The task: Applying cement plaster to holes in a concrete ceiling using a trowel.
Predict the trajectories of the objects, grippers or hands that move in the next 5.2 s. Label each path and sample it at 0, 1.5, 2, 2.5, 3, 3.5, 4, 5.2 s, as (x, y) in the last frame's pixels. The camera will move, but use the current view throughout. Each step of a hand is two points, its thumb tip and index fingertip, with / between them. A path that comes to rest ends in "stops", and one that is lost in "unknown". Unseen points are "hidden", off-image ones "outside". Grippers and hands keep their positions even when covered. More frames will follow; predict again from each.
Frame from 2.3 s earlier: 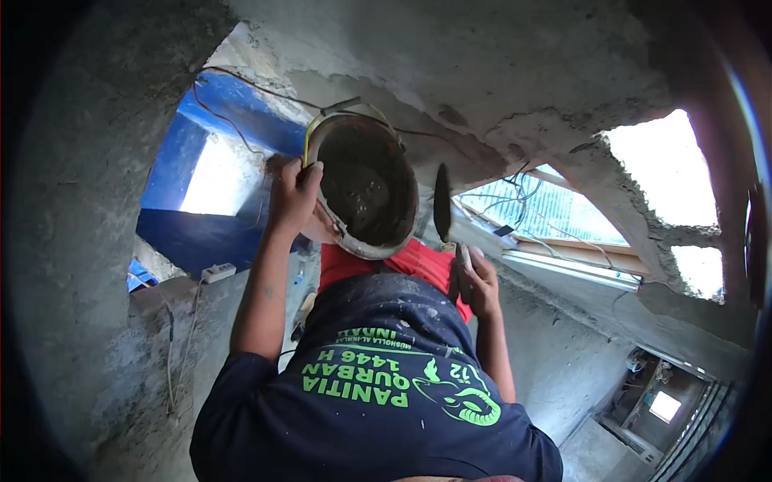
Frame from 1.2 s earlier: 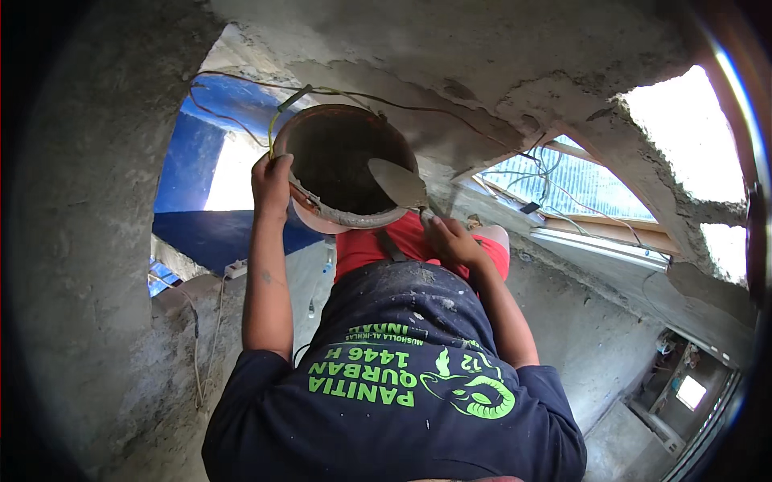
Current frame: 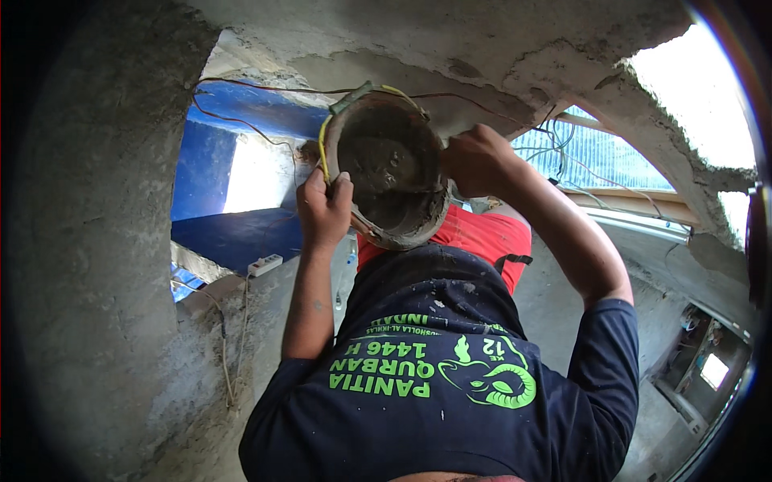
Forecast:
mortar bucket with yellow handle: (385, 170) (391, 157) (378, 156) (389, 155) (386, 155) (388, 156) (385, 149) (394, 164)
pointed steel trowel: (422, 188) hidden hidden hidden hidden hidden hidden (461, 188)
left hand: (344, 175)/(340, 182) (345, 151)/(341, 164) (329, 152)/(329, 163) (340, 149)/(338, 161) (340, 150)/(340, 158) (340, 150)/(339, 158) (334, 145)/(333, 153) (359, 167)/(354, 167)

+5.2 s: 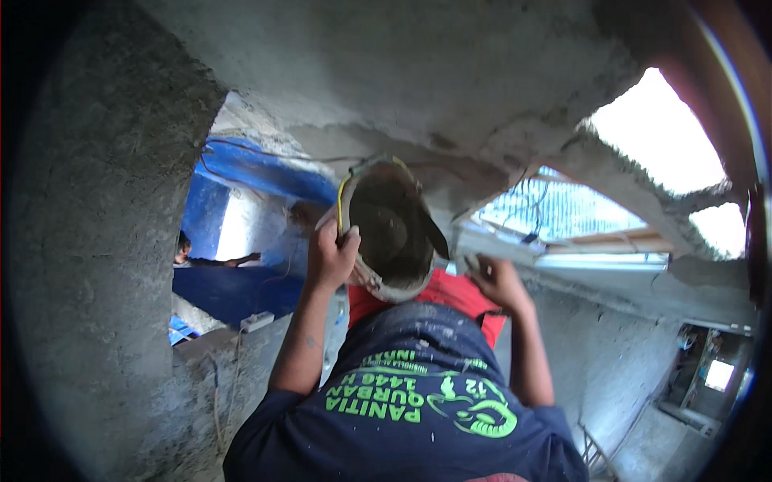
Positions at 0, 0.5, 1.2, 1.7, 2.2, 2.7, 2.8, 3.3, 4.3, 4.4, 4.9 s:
pointed steel trowel: (444, 249) (405, 268) (433, 243) (484, 198) hidden hidden hidden hidden hidden hidden hidden
left hand: (352, 233)/(348, 233) (360, 235)/(357, 236) (359, 233)/(359, 225) (355, 226)/(348, 227) (350, 215)/(343, 222) (341, 215)/(335, 224) (340, 216)/(335, 224) (340, 214)/(335, 222) (351, 216)/(344, 221) (348, 215)/(341, 221) (343, 214)/(338, 221)
right hand: (469, 276)/(473, 266) (435, 264)/(435, 258) (468, 263)/(453, 266) (523, 246)/(499, 245) unknown

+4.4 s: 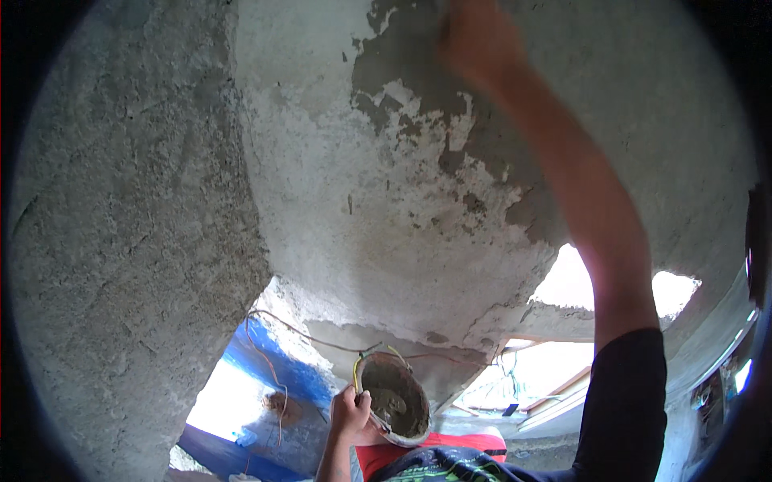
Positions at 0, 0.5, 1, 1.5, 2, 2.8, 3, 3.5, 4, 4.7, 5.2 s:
pointed steel trowel: (428, 7) (382, 64) (405, 57) (410, 43) (425, 72) (446, 119) (452, 73) (463, 169) (483, 371) (447, 428) (456, 413)
left hand: (366, 394)/(358, 399) (362, 393)/(356, 399) (365, 394)/(357, 399) (364, 398)/(356, 405) (365, 396)/(357, 401) (360, 397)/(354, 402) (358, 395)/(352, 401) (363, 399)/(355, 405) (353, 394)/(346, 399) stops
right hand: (452, 30)/outside (449, 112)/(432, 69) (461, 108)/(452, 71) (455, 101)/(444, 57) (469, 46)/(462, 16) (501, 172)/(477, 129) (514, 138)/(495, 85) (517, 220)/(499, 184) (501, 401)/(484, 397) (481, 440)/(474, 430) (482, 425)/(468, 432)

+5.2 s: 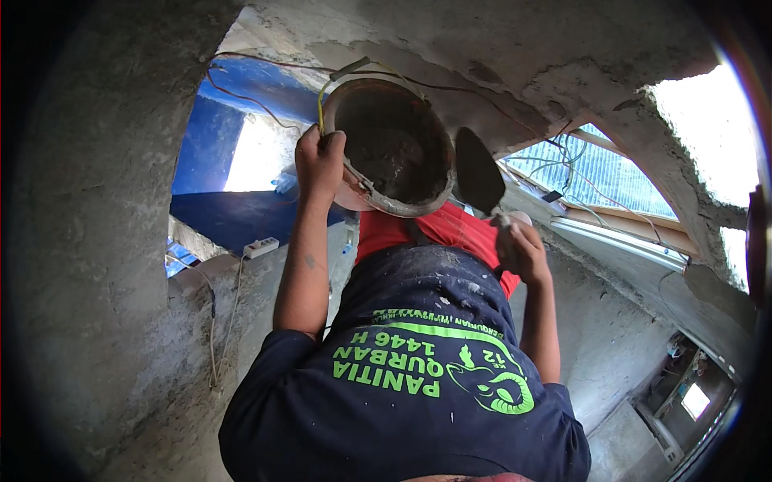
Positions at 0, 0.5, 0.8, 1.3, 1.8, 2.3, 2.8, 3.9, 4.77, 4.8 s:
mortar bucket with yellow handle: (387, 145) (387, 147) (390, 152) (410, 162) (409, 161) (410, 163) (412, 159) (391, 139) (398, 138) (400, 139)
pointed steel trowel: (487, 192) (482, 183) (491, 194) (448, 223) (443, 183) (424, 200) (523, 130) hidden hidden hidden
left hand: (339, 134)/(337, 137) (339, 133)/(339, 137) (344, 146)/(340, 150) (367, 158)/(361, 162) (374, 161)/(368, 164) (372, 158)/(368, 165) (371, 152)/(370, 145) (353, 129)/(349, 137) (366, 127)/(359, 138) (367, 126)/(360, 137)
right hand: (513, 224)/(494, 224) (500, 214)/(482, 222) (521, 210)/(525, 197) (504, 212)/(502, 216) (488, 185)/(483, 180) (457, 202)/(460, 217) (555, 177)/(519, 165) unknown

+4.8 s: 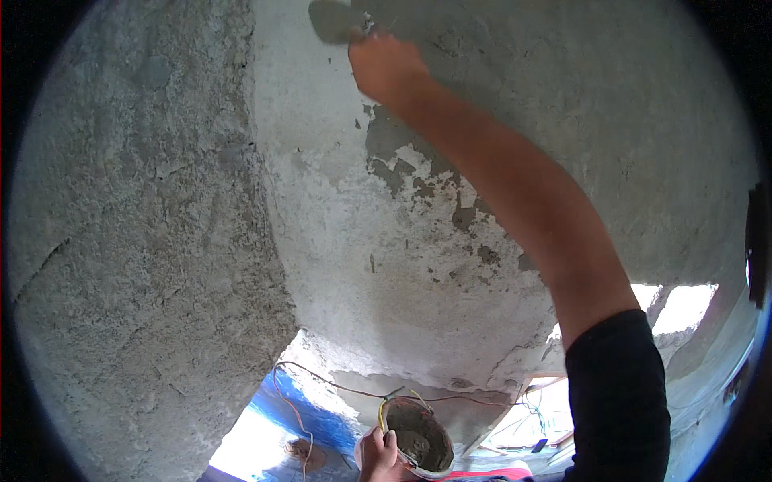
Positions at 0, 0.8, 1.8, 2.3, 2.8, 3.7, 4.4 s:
mortar bucket with yellow handle: (415, 437) (410, 437) (424, 452) (427, 443) (423, 449) stops
pointed steel trowel: (344, 27) (474, 396) (428, 476) (448, 441) (497, 294) (487, 224) (475, 240)
left hand: (392, 431)/(385, 440) (382, 436)/(376, 443) (407, 456)/(401, 456) (399, 447)/(398, 446) (398, 448)/(396, 437) (389, 445)/(387, 446) (393, 445)/(391, 442)
right hand: (368, 71)/(367, 66) (502, 412)/(480, 412) (447, 463)/(439, 464) (481, 449)/(476, 454) (518, 359)/(501, 329) (502, 291)/(512, 253) (501, 308)/(490, 270)

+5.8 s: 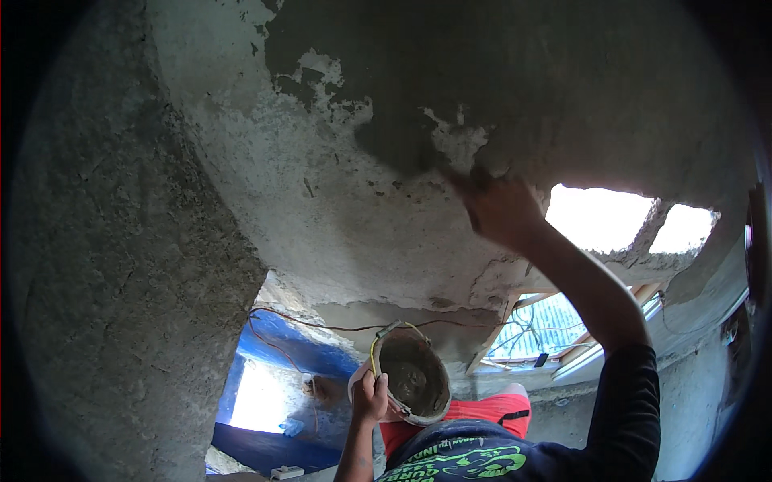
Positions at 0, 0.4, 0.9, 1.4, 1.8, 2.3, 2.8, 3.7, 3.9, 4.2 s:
pointed steel trowel: (413, 152) (405, 77) (456, 95) (457, 127) (456, 198) (479, 363) (459, 394) (444, 387) (427, 398) (408, 417)
left hand: (383, 378)/(381, 372) (386, 376)/(384, 367) (380, 375)/(379, 372) (376, 376)/(375, 377) (375, 377)/(373, 383) (369, 375)/(365, 377) (370, 375)/(364, 378) (365, 382)/(362, 384) (376, 389)/(373, 391) (383, 395)/(379, 396)
right hand: (473, 198)/(444, 161) (465, 127)/(433, 90) (507, 154)/(487, 116) (501, 193)/(490, 152) (504, 238)/(478, 208) (500, 380)/(478, 384) (483, 398)/(472, 399) (483, 378)/(481, 375) (456, 383)/(452, 380) (427, 400)/(437, 397)

